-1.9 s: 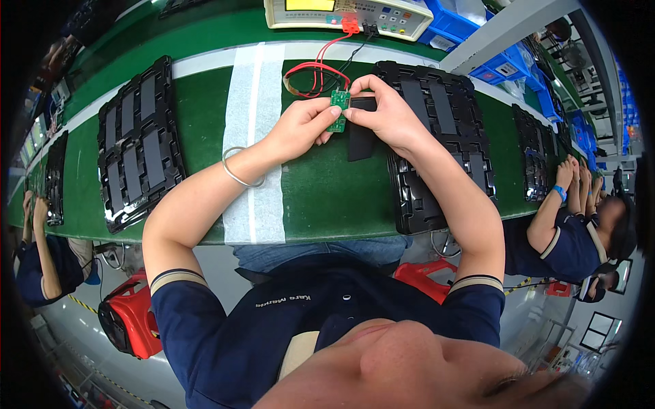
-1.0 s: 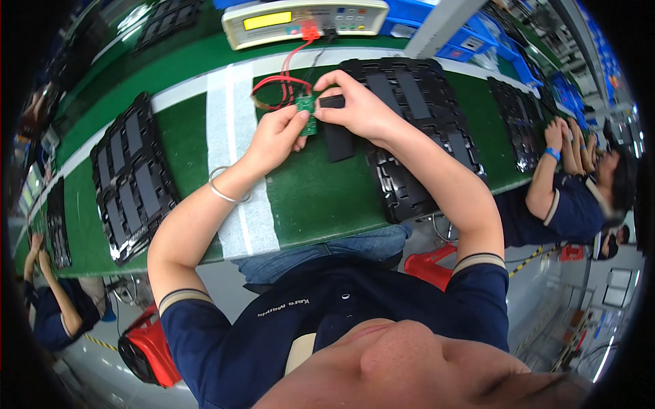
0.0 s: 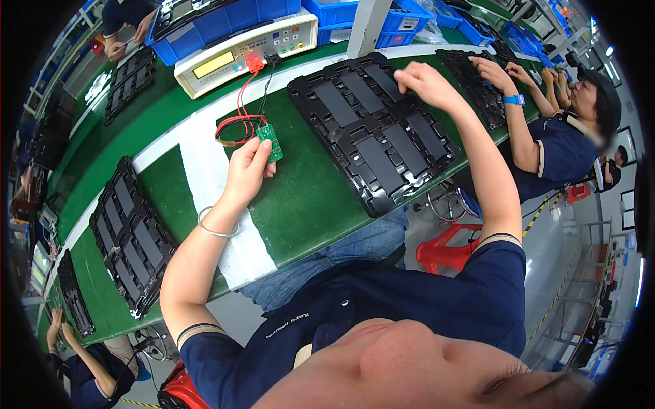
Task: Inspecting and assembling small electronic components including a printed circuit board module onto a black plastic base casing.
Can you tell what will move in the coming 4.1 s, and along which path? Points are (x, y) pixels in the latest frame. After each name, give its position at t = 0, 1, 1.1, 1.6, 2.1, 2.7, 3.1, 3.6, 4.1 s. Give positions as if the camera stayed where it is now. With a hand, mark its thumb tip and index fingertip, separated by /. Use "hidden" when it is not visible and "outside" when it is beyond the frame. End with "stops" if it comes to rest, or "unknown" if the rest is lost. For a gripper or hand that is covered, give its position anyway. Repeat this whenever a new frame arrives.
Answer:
flat black rectangular battery module: (427, 135) (399, 86) (395, 85) (298, 137) (297, 153) (297, 149) (296, 150) (316, 135) (439, 130)
right hand: (397, 77)/(404, 88) (383, 74)/(381, 65) (376, 72)/(372, 62) (278, 132)/(273, 117) (279, 150)/(274, 135) (277, 145)/(277, 134) (280, 147)/(279, 136) (300, 129)/(292, 116) (432, 112)/(429, 103)

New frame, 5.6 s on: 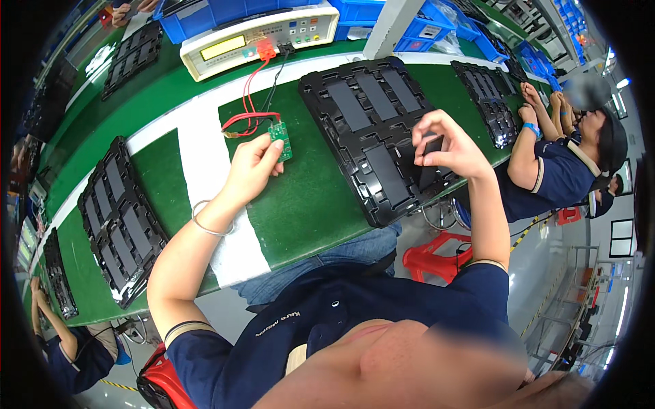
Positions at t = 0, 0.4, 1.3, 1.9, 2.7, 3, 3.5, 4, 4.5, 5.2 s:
flat black rectangular battery module: (431, 160) (357, 135) (307, 141) (311, 142) (427, 143) (417, 161) (414, 157) stops
flat black rectangular battery module: (388, 175) (388, 175) (388, 175) (388, 175) (388, 175) (388, 175) (395, 171) (300, 143) (309, 138) (305, 137)
left hand: (281, 142)/(276, 159) (283, 139)/(284, 153) (282, 139)/(289, 150) (286, 141)/(296, 148) (284, 141)/(281, 158) (282, 142)/(278, 157) (286, 144)/(282, 159) (275, 135)/(284, 144) stops
right hand: (421, 162)/(419, 129) (338, 136)/(332, 110) (293, 139)/(287, 120) (296, 139)/(291, 120) (415, 125)/(415, 115) (402, 147)/(402, 128) (381, 163)/(384, 145) (283, 138)/(277, 119) (291, 134)/(289, 116) (287, 133)/(292, 117)

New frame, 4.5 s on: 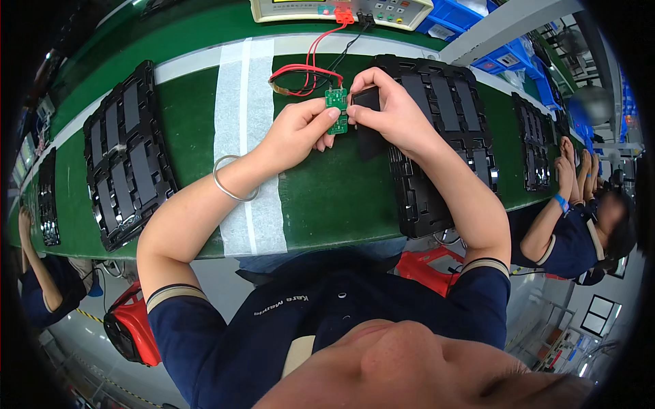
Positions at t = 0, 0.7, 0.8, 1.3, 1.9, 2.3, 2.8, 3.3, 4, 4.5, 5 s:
small green circuit board with test leads: (337, 110) (334, 109) (333, 109) (331, 110) (335, 118) (334, 119) (349, 122) hidden hidden hidden (366, 121)
flat black rectangular battery module: (468, 106) (468, 106) (468, 106) (468, 106) (468, 106) (468, 106) (491, 89) (238, 22) (129, 104) stops
flat black rectangular battery module: (482, 169) (482, 169) (482, 169) (482, 169) (482, 169) (482, 169) (510, 164) (302, 121) (141, 172) stops
flat black rectangular battery module: (460, 176) (460, 176) (460, 176) (460, 176) (460, 176) (460, 176) (491, 166) (229, 138) (121, 186) stops
flat black rectangular battery module: (368, 123) (362, 119) (362, 118) (438, 132) (430, 182) (430, 182) (462, 163) (168, 163) (105, 200) stops
black plastic six-slot tray: (438, 140) (438, 140) (438, 140) (438, 140) (438, 140) (435, 133) (467, 122) (196, 99) (119, 160) (122, 151) (122, 151)
left hand: (336, 111)/(343, 120) (333, 109)/(338, 122) (333, 109)/(338, 122) (333, 111)/(323, 127) (335, 126)/(323, 137) (336, 126)/(322, 136) (348, 130)/(332, 138) (344, 134)/(350, 116) (357, 140)/(340, 134) stops
right hand: (351, 111)/(353, 92) (346, 108)/(356, 93) (346, 108)/(356, 93) (433, 109)/(439, 91) (476, 148)/(488, 134) (486, 152)/(491, 147) (515, 144)/(510, 121) (303, 86)/(306, 45) (152, 188)/(122, 165) (155, 196)/(134, 177) (159, 201)/(132, 181)

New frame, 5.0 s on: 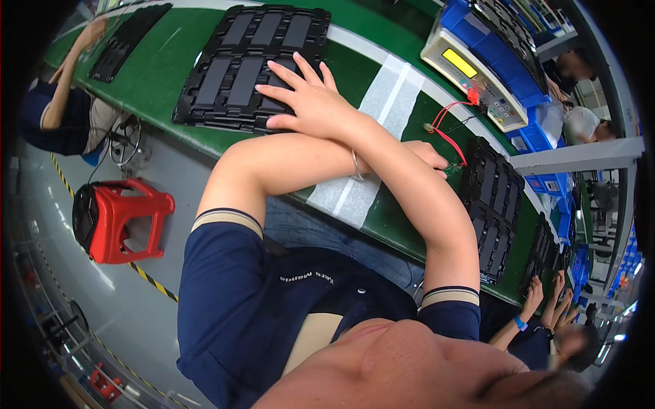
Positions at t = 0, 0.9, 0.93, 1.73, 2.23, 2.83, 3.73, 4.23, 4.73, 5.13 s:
small green circuit board with test leads: (451, 172) (438, 166) (439, 167) (440, 155) (439, 157) (437, 156) (432, 159) (430, 159) (431, 160) (436, 154)
flat black rectangular battery module: (486, 182) (492, 178) (493, 178) (456, 174) (456, 174) (452, 174) (503, 177) (486, 178) stops
flat black rectangular battery module: (500, 193) (500, 193) (500, 193) (500, 193) (500, 193) (500, 193) (500, 193) (491, 189) (503, 182) (452, 178)
left hand: (441, 180)/(428, 172) (438, 171)/(420, 170) (438, 170)/(420, 170) (440, 157)/(437, 165) (440, 161)/(435, 167) (438, 157)/(431, 166) (433, 160)/(423, 167) (432, 161)/(422, 168) (432, 162)/(422, 169) (437, 157)/(433, 163)
right hand: (271, 121)/(260, 86) (491, 161)/(495, 159) (490, 165)/(495, 159) (445, 161)/(454, 144) (445, 162)/(454, 147) (443, 160)/(450, 146) (505, 158)/(506, 152) (498, 155)/(499, 158) (504, 169)/(509, 159) (448, 162)/(454, 155)

